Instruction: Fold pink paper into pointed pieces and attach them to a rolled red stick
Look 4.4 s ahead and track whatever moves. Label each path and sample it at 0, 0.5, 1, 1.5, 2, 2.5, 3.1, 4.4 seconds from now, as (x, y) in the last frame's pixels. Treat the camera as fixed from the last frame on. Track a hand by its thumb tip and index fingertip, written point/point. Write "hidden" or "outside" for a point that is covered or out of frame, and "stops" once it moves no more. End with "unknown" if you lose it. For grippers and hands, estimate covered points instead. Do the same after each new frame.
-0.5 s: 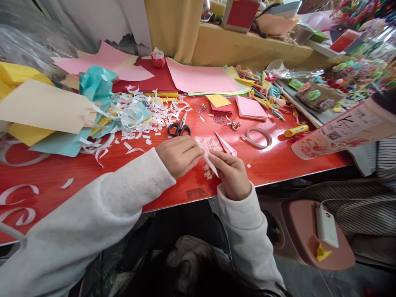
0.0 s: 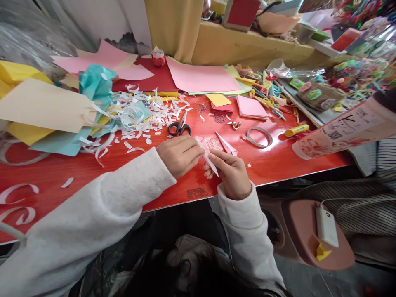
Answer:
pointed folded pink paper piece: (208, 157) (206, 152) (204, 152) (199, 154) (201, 152) (200, 145) (195, 133) (197, 146)
left hand: (201, 155)/(204, 154) (167, 112)/(168, 110) (164, 120)/(162, 123) (192, 136)/(192, 141) (190, 145)/(190, 150) (187, 142)/(188, 149) (182, 135)/(183, 142) (196, 145)/(197, 149)
right hand: (211, 156)/(205, 152) (211, 156)/(206, 152) (210, 156)/(206, 153) (206, 159)/(201, 152) (213, 152)/(210, 147) (239, 142)/(232, 148) (213, 153)/(209, 148) (203, 148)/(196, 144)

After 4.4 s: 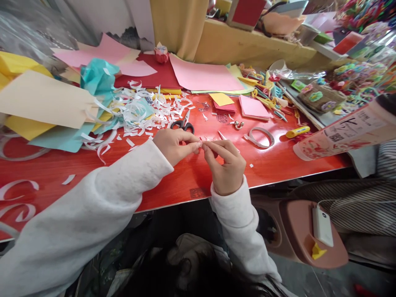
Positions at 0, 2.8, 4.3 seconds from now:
pointed folded pink paper piece: (200, 144) (197, 174) (197, 174)
pointed folded pink paper piece: (222, 137) (222, 137) (232, 138)
left hand: (201, 144)/(201, 148) (190, 145)/(198, 146) (183, 130)/(183, 127)
right hand: (207, 147)/(200, 143) (275, 143)/(267, 132) (222, 144)/(228, 143)

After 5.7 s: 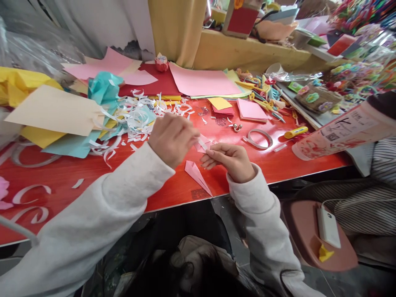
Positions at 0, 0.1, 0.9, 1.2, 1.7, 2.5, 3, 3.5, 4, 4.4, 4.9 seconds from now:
pointed folded pink paper piece: (205, 144) (206, 146) (206, 139) (206, 140) (205, 141) (206, 141) (207, 142) (207, 141) (205, 139) (220, 156) (220, 158)
left hand: (197, 139)/(197, 136) (199, 142)/(200, 141) (203, 148)/(202, 147) (203, 148)/(202, 148) (204, 152)/(206, 148) (204, 150)/(203, 148) (203, 149)/(202, 150) (203, 148)/(200, 151) (145, 101)/(145, 102) (114, 99)/(111, 102) (113, 105)/(100, 86)
right hand: (208, 151)/(206, 153) (208, 152)/(205, 153) (208, 154)/(204, 149) (208, 154)/(203, 150) (208, 151)/(205, 152) (207, 154)/(200, 152) (207, 155)/(199, 154) (207, 155)/(199, 154) (214, 147)/(210, 146) (232, 158)/(234, 170) (258, 168)/(251, 159)

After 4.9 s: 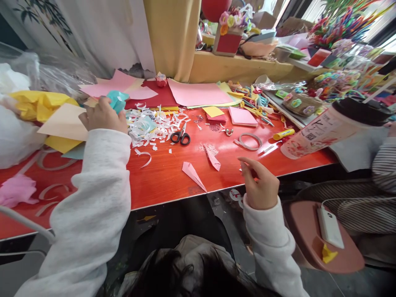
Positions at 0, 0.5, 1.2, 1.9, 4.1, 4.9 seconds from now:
pointed folded pink paper piece: (192, 174) (192, 174) (196, 140) stops
pointed folded pink paper piece: (213, 158) (213, 158) (221, 153) stops
stack of small pink paper squares: (243, 116) (243, 116) (243, 116) (243, 116) (254, 97) (262, 97)
left hand: (121, 117)/(112, 102) (173, 147)/(176, 139) (191, 141)/(190, 136) (189, 122)/(183, 119) (253, 102)/(240, 107) (242, 96)/(235, 93)
right hand: (245, 165)/(240, 158) (245, 192)/(249, 180) (227, 165)/(220, 160) (269, 132)/(260, 128) (254, 103)/(249, 102) (271, 97)/(270, 94)

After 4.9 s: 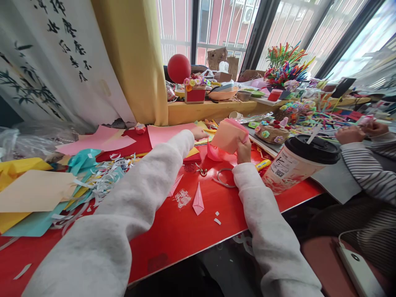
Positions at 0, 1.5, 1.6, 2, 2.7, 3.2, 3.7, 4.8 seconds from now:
stack of small pink paper squares: (230, 136) (220, 145) (221, 143) (243, 133) (234, 131) (236, 133) (213, 151) (199, 163)
red paper square: (220, 154) (220, 154) (220, 154) (218, 156) (217, 162) (220, 159) (132, 113) (69, 246)
right hand: (237, 136)/(237, 133) (222, 150)/(221, 142) (224, 146)/(224, 142) (247, 138)/(244, 135) (239, 142)/(239, 128) (241, 142)/(241, 129) (220, 159)/(213, 155) (146, 182)/(157, 183)

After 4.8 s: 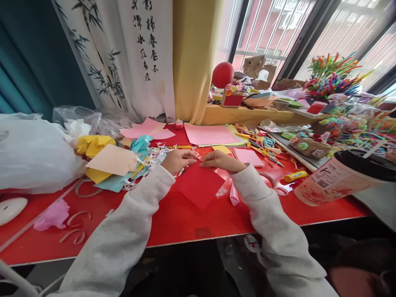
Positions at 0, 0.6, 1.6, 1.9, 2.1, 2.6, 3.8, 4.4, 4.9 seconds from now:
red paper square: (200, 185) (208, 197) (208, 202) (212, 203) (212, 202) (213, 204) (209, 207) (205, 209) (202, 211)
left hand: (198, 161)/(197, 160) (201, 175)/(201, 174) (204, 177)/(199, 179) (200, 177)/(199, 180) (203, 179)/(199, 180) (201, 186)/(199, 181) (200, 184)/(195, 182) (199, 185)/(193, 185) (198, 189)/(190, 185)
right hand: (200, 166)/(203, 170) (202, 175)/(207, 179) (204, 184)/(208, 187) (205, 186)/(215, 186) (205, 185)/(213, 187) (205, 188)/(216, 187) (202, 189)/(207, 191) (199, 192)/(205, 192) (197, 196)/(201, 194)

